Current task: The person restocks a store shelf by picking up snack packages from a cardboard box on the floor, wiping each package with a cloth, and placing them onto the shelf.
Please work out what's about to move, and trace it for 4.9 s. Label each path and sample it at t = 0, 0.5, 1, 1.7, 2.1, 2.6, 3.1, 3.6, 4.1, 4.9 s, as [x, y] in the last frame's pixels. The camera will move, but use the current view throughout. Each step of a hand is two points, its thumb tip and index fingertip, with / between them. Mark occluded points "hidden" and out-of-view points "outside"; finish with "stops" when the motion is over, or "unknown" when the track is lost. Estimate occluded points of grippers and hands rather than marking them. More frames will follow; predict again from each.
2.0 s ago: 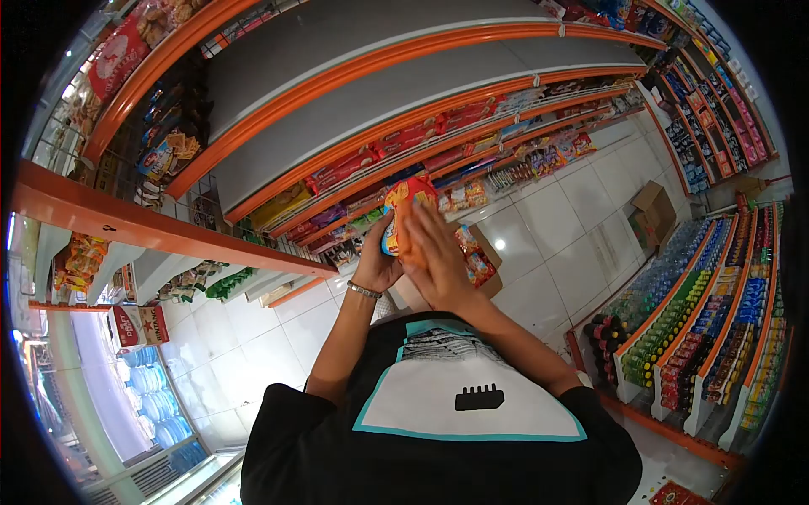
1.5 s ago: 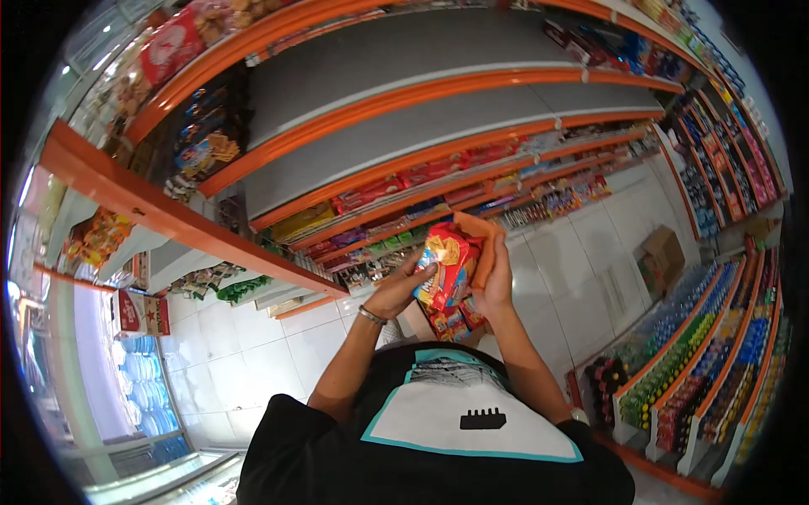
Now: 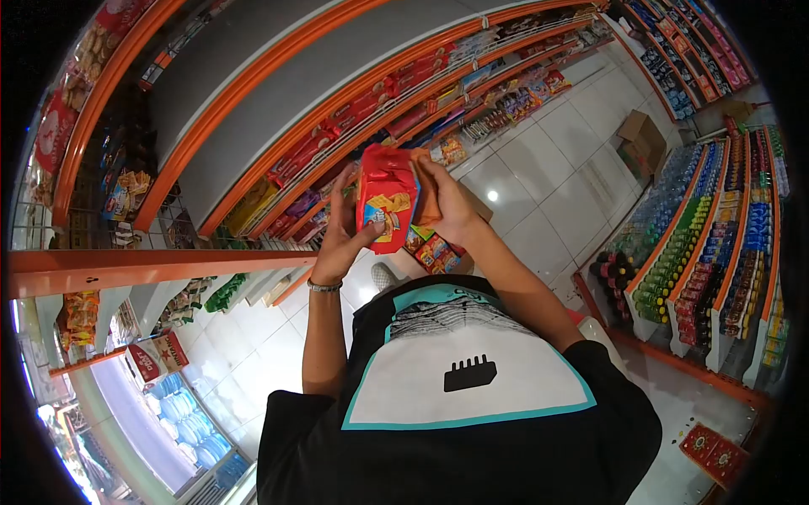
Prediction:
orange cloth: [426, 192] [453, 181] [453, 164] [476, 194] [489, 207] [493, 210] [485, 218] [493, 220] [511, 224] [484, 264]
red Malkist cracker pack: [387, 199] [402, 176] [397, 175] [179, 85] [172, 87] [154, 86] hidden hidden hidden hidden
left hand: [384, 220]/[356, 168] [403, 203]/[374, 161] [380, 194]/[339, 156] [174, 100]/[144, 97] [195, 86]/[175, 70] [190, 52]/[183, 45] [172, 59]/[158, 54] [176, 46]/[159, 38] [167, 40]/[147, 34] [425, 242]/[421, 227]
right hand: [423, 158]/[390, 160] [463, 154]/[436, 154] [423, 184]/[420, 145] [475, 191]/[470, 177] [488, 203]/[486, 193] [491, 202]/[489, 191] [489, 210]/[486, 200] [495, 212]/[492, 205] [512, 212]/[511, 206] [479, 264]/[478, 263]

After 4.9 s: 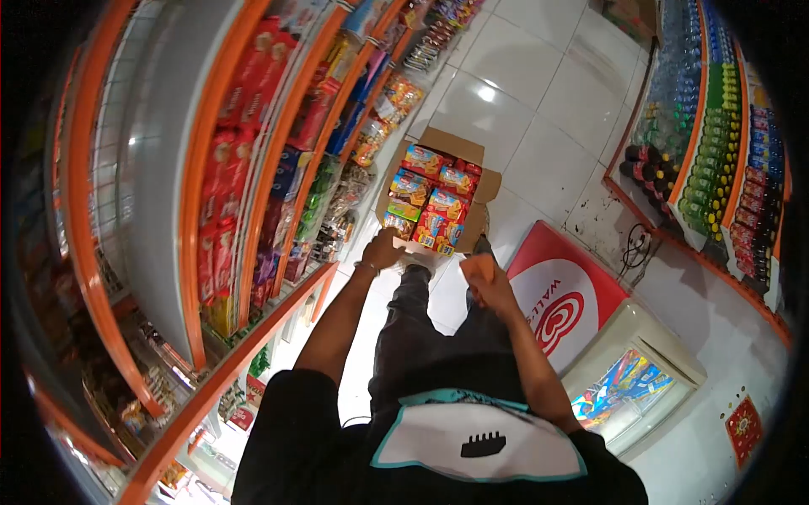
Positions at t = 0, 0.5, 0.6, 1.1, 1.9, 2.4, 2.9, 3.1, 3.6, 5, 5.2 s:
orange cloth: [478, 270] [502, 285] [504, 280] [447, 292] [254, 399] [252, 317] [260, 419] [236, 396] [224, 412] [317, 367] [338, 357]
brown Malkist cracker pack: [408, 187] [413, 196] [410, 199] [433, 235] [302, 388] [283, 392] [247, 419] [270, 417] [268, 438] [240, 408] [259, 410]
left hand: [405, 249]/[395, 230] [411, 179]/[396, 190] [408, 185]/[383, 190] [422, 249]/[438, 233] [266, 342]/[295, 317] [259, 367]/[283, 320] [233, 383]/[249, 359] [254, 376]/[272, 363] [251, 409]/[241, 353] [235, 384]/[231, 352] [284, 396]/[211, 389]
right hand: [470, 275]/[471, 269] [496, 285]/[497, 283] [497, 279]/[498, 277] [452, 321]/[444, 274] [284, 412]/[237, 391] [254, 325]/[235, 294] [290, 430]/[246, 413] [261, 407]/[216, 385] [257, 429]/[217, 403] [279, 340]/[275, 327] [291, 317]/[280, 322]

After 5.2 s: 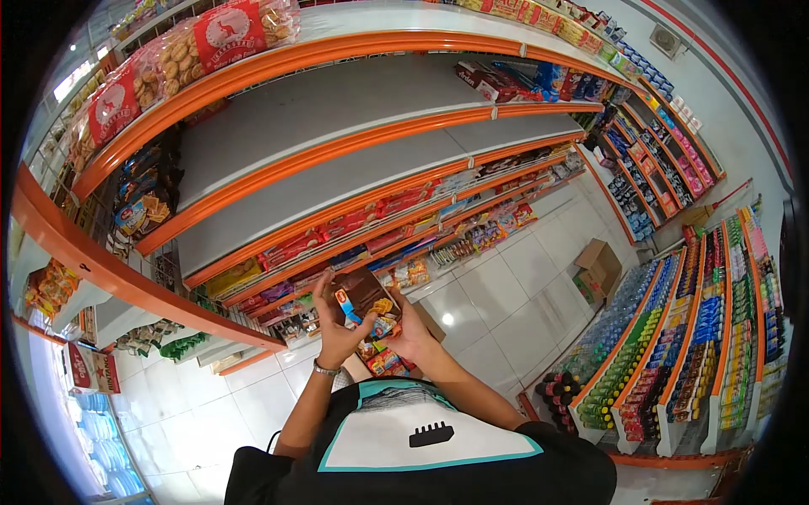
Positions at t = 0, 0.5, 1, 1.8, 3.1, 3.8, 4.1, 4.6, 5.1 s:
orange cloth: [389, 331] [395, 317] [382, 308] [388, 320] [391, 327] [398, 329] [427, 317] [435, 359] [406, 362]
brown Malkist cracker pack: [364, 303] [352, 296] [328, 297] [124, 213] [122, 190] stops
red Malkist cracker pack: hidden hidden hidden hidden hidden hidden hidden [421, 343] [402, 351]
left hand: [374, 313]/[329, 273] [361, 305]/[318, 269] [324, 324]/[296, 276] [124, 224]/[110, 214] [118, 189]/[113, 184] [125, 194]/[101, 189] [244, 254]/[200, 246] [324, 412]/[320, 407] [341, 410]/[341, 405]
right hand: [395, 289]/[374, 292] [399, 287]/[386, 288] [389, 287]/[377, 284] [401, 303]/[384, 301] [405, 309]/[386, 310] [411, 313]/[395, 310] [441, 303]/[429, 299] [434, 354]/[434, 358] [404, 360]/[406, 362]

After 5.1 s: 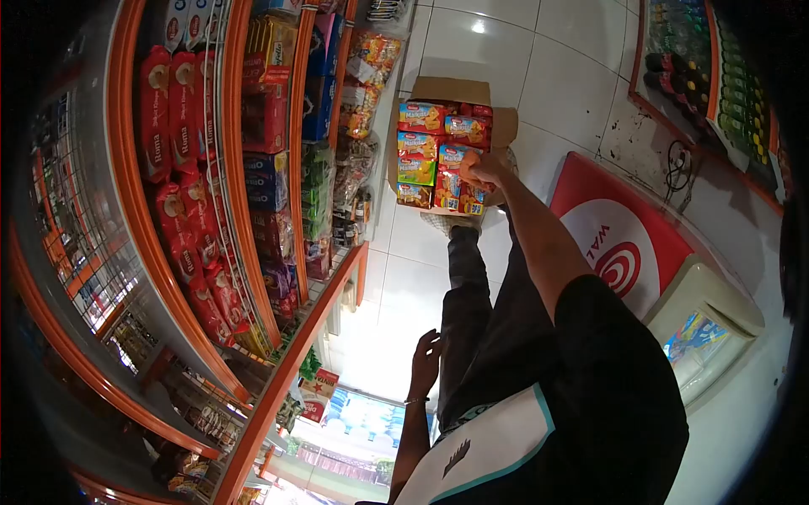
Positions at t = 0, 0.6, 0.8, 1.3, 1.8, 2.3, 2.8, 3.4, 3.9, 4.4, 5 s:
orange cloth: [473, 168] [446, 216] [418, 310] [338, 471] [317, 487] [313, 479] outside [261, 468] [290, 464] [268, 484] [297, 491]
red Malkist cracker pack: [456, 159] [417, 214] [366, 295] [316, 369] [276, 370] [273, 371] [315, 427] [317, 398] [282, 412] [295, 408] [275, 397]
left hand: [438, 343]/[436, 330] [417, 320]/[414, 306] [375, 335]/[361, 293] [271, 394]/[286, 362] [270, 402]/[282, 372] [275, 401]/[278, 377] [291, 451]/[262, 418] [273, 429]/[271, 382] [243, 442]/[243, 410] [253, 427]/[262, 408] [253, 420]/[263, 410]
right hand: [468, 168]/[472, 167] [447, 223]/[450, 216] [405, 306]/[407, 293] [353, 477]/[315, 461] [335, 488]/[286, 482] [334, 479]/[287, 476] outside/[257, 501] [261, 488]/[253, 449] [297, 471]/[253, 447] [298, 488]/[249, 481] [321, 496]/[280, 487]

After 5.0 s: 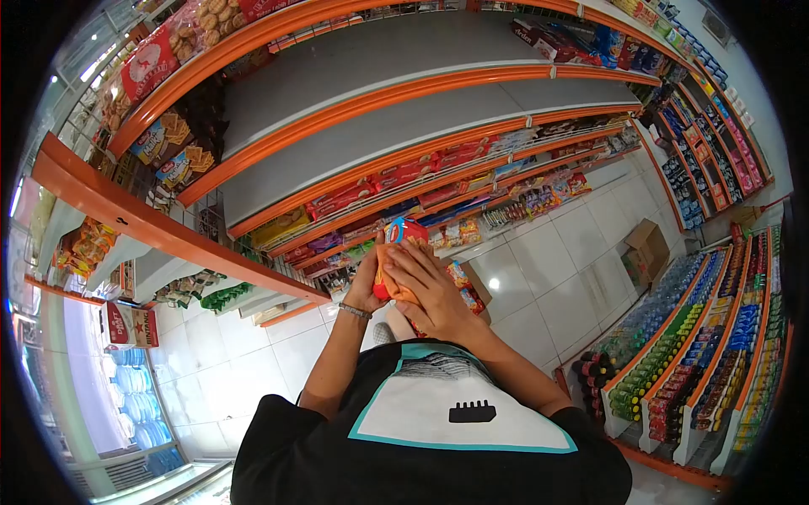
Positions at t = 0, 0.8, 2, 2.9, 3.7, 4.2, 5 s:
orange cloth: [394, 274] [425, 264] [426, 246] [424, 254] [398, 261] [432, 249] [449, 231]
red Malkist cracker pack: [402, 247] [398, 253] [399, 282] [385, 244] [381, 241] [386, 216] [330, 147]
left hand: [379, 235]/[407, 240] [369, 232]/[382, 223] [389, 257]/[405, 259] [368, 232]/[386, 229] [372, 235]/[395, 232] [391, 246]/[355, 223] [337, 170]/[321, 126]
right hand: [401, 294]/[391, 260] [419, 265]/[423, 239] [428, 250]/[415, 237] [415, 264]/[423, 236] [407, 279]/[396, 255] [432, 234]/[437, 204] [459, 225]/[457, 202]

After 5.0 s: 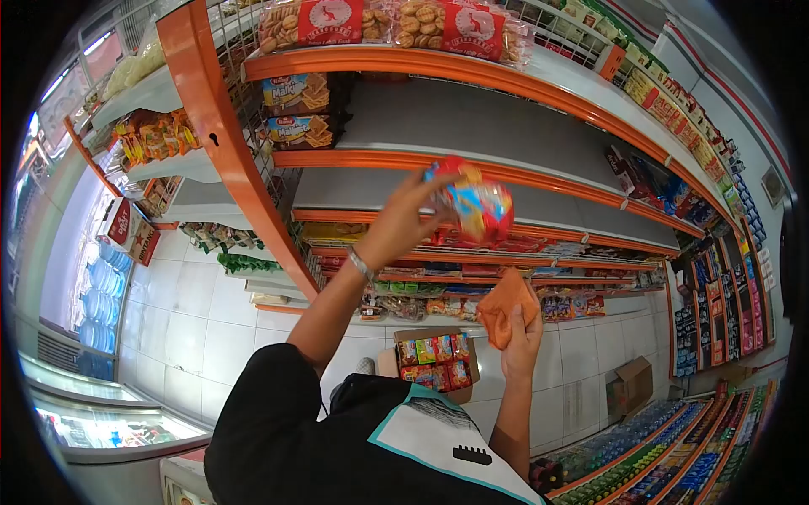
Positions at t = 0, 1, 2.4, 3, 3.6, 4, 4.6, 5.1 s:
orange cloth: [507, 307] [510, 372] [510, 383] [511, 387] [497, 385] [440, 385] [456, 373] [457, 391]
red Malkist cracker pack: [470, 201] [390, 101] [383, 84] [382, 83] [407, 83] hidden hidden hidden
left hand: [454, 218]/[462, 177] [438, 147]/[418, 137] [430, 102]/[409, 67] [428, 94]/[410, 70] [452, 134]/[449, 113] [349, 388]/[346, 378] [354, 398]/[349, 398] [537, 381]/[537, 383]
right hand: [520, 305]/[522, 286] [522, 364]/[519, 356] [522, 376]/[520, 370] [523, 380]/[520, 375] [504, 375]/[504, 370] [436, 383]/[440, 385] [461, 371]/[457, 374] [465, 384]/[467, 390]

